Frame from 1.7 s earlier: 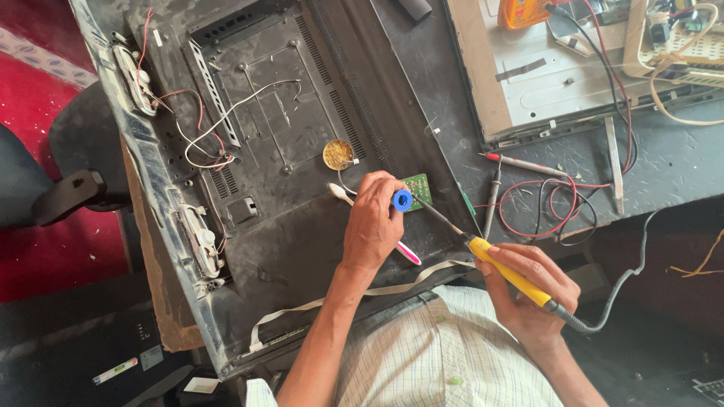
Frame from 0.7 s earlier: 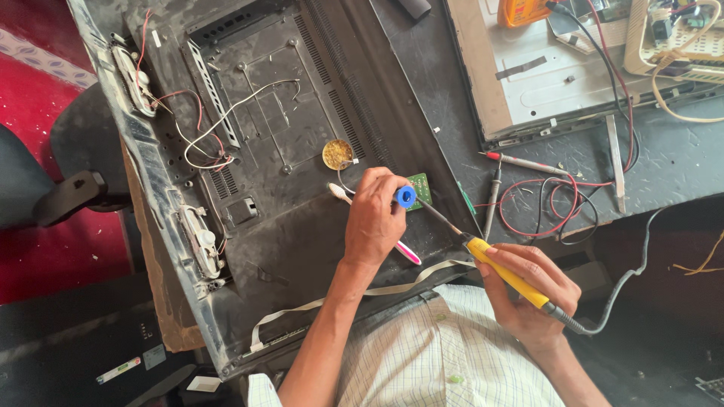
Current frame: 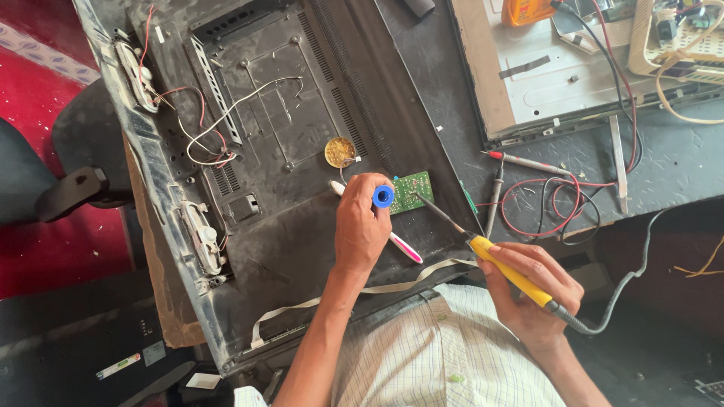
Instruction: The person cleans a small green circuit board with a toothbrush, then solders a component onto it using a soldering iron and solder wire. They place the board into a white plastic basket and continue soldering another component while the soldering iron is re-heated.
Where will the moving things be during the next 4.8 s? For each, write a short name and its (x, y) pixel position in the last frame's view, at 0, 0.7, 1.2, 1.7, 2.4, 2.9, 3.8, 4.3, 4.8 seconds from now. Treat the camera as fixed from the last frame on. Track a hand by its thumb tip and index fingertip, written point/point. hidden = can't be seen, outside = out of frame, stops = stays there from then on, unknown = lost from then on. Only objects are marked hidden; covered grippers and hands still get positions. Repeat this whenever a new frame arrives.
yellow soldering iron: (490, 253) (490, 239) (497, 235) (509, 246) (482, 264) stops
blue solder wire spool: (382, 198) (438, 267) (441, 263) (395, 234) (391, 202) (393, 203) stops
left hand: (386, 193)/(386, 185) (469, 280)/(459, 260) (462, 275)/(444, 260) (419, 226)/(408, 226) (395, 201)/(389, 196) (397, 202)/(391, 198) stops
right hand: (487, 260)/(495, 247) (467, 270)/(486, 257) (482, 254)/(491, 252) (501, 265)/(503, 247) (490, 268)/(485, 244) (485, 267)/(482, 243) (490, 265)/(484, 241) stops

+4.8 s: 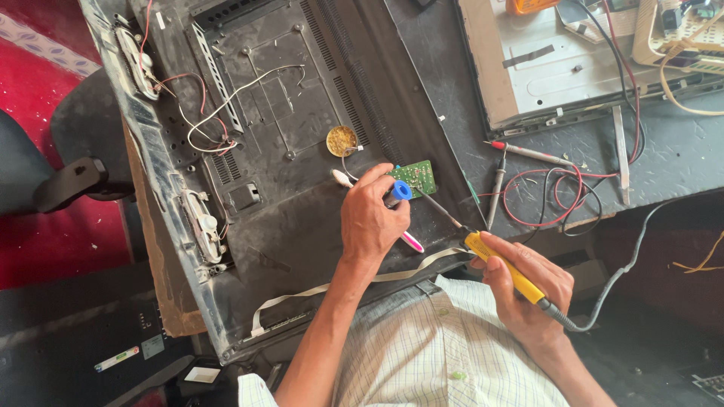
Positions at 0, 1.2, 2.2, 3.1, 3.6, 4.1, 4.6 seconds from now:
yellow soldering iron: (483, 249) (484, 249) (485, 250) (491, 246) (510, 234) stops
right hand: (493, 254)/(486, 231) (493, 255)/(486, 233) (497, 255)/(490, 232) (505, 250)/(496, 231) (536, 235)/(511, 222) (540, 234)/(512, 222) (534, 237)/(510, 222)

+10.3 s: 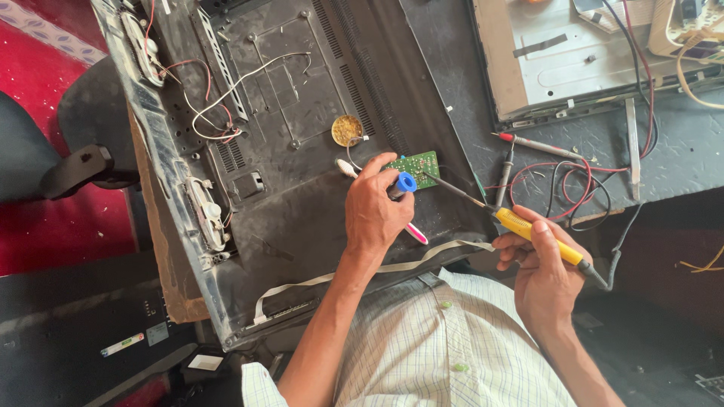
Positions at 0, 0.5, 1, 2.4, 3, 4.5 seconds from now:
yellow soldering iron: (512, 222) (513, 222) (512, 222) (543, 215) outside hidden
blue solder wire spool: (404, 184) (405, 182) (404, 183) (310, 207) stops
small green circuit board: (414, 171) (414, 171) (414, 171) (414, 171) (402, 178) (370, 141)
left hand: (406, 185)/(400, 180) (407, 182)/(401, 176) (406, 183)/(400, 177) (357, 202)/(331, 165) (392, 198)/(393, 157) (375, 169)/(332, 122)
right hand: (542, 225)/(517, 212) (540, 225)/(517, 211) (537, 226)/(515, 211) (576, 220)/(548, 205) outside unknown

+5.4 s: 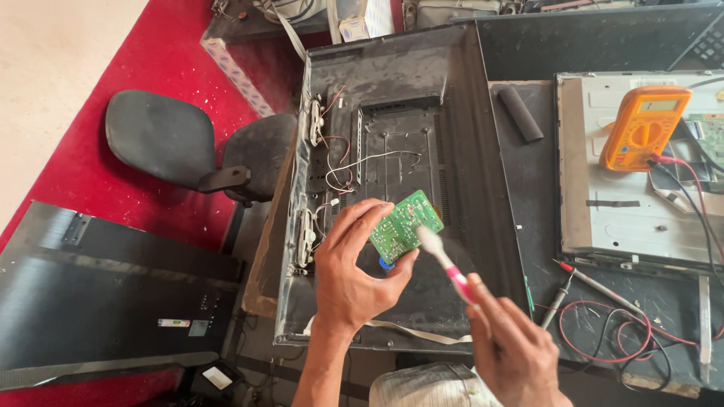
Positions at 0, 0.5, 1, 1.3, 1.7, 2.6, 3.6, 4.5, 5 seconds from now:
small green circuit board: (405, 226) (405, 219) (411, 214) (417, 209) (401, 191) (438, 191) (433, 193) (433, 200) (428, 205)
pink and white toothbrush: (456, 276) (442, 267) (443, 258) (451, 269) (486, 297) (450, 283) (490, 262) (466, 267) (459, 287)
left hand: (411, 251)/(389, 206) (410, 245)/(390, 198) (415, 239)/(393, 192) (421, 238)/(403, 188) (408, 221)/(386, 168) (435, 225)/(422, 165) (431, 228)/(418, 166) (431, 235)/(420, 173) (424, 234)/(413, 177)
right hand: (480, 303)/(484, 270) (459, 298)/(461, 261) (464, 300)/(465, 263) (470, 300)/(472, 261) (500, 321)/(501, 291) (464, 300)/(456, 278) (516, 296)/(520, 273) (493, 308)/(496, 270) (494, 316)/(490, 285)

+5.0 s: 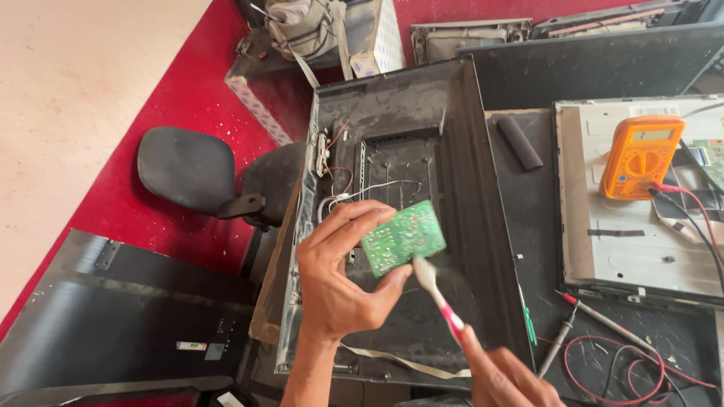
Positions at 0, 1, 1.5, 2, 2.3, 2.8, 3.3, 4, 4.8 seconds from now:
small green circuit board: (403, 239) (584, 330) (684, 361) outside outside outside outside outside outside
pink and white toothbrush: (450, 317) (459, 287) stops
left hand: (403, 266)/(390, 212) (579, 357)/(596, 303) (672, 389)/(703, 337) (718, 361)/outside outside outside outside outside outside
right hand: (487, 347)/(479, 316) (611, 348)/(605, 297) outside/(709, 346) outside outside outside outside outside outside

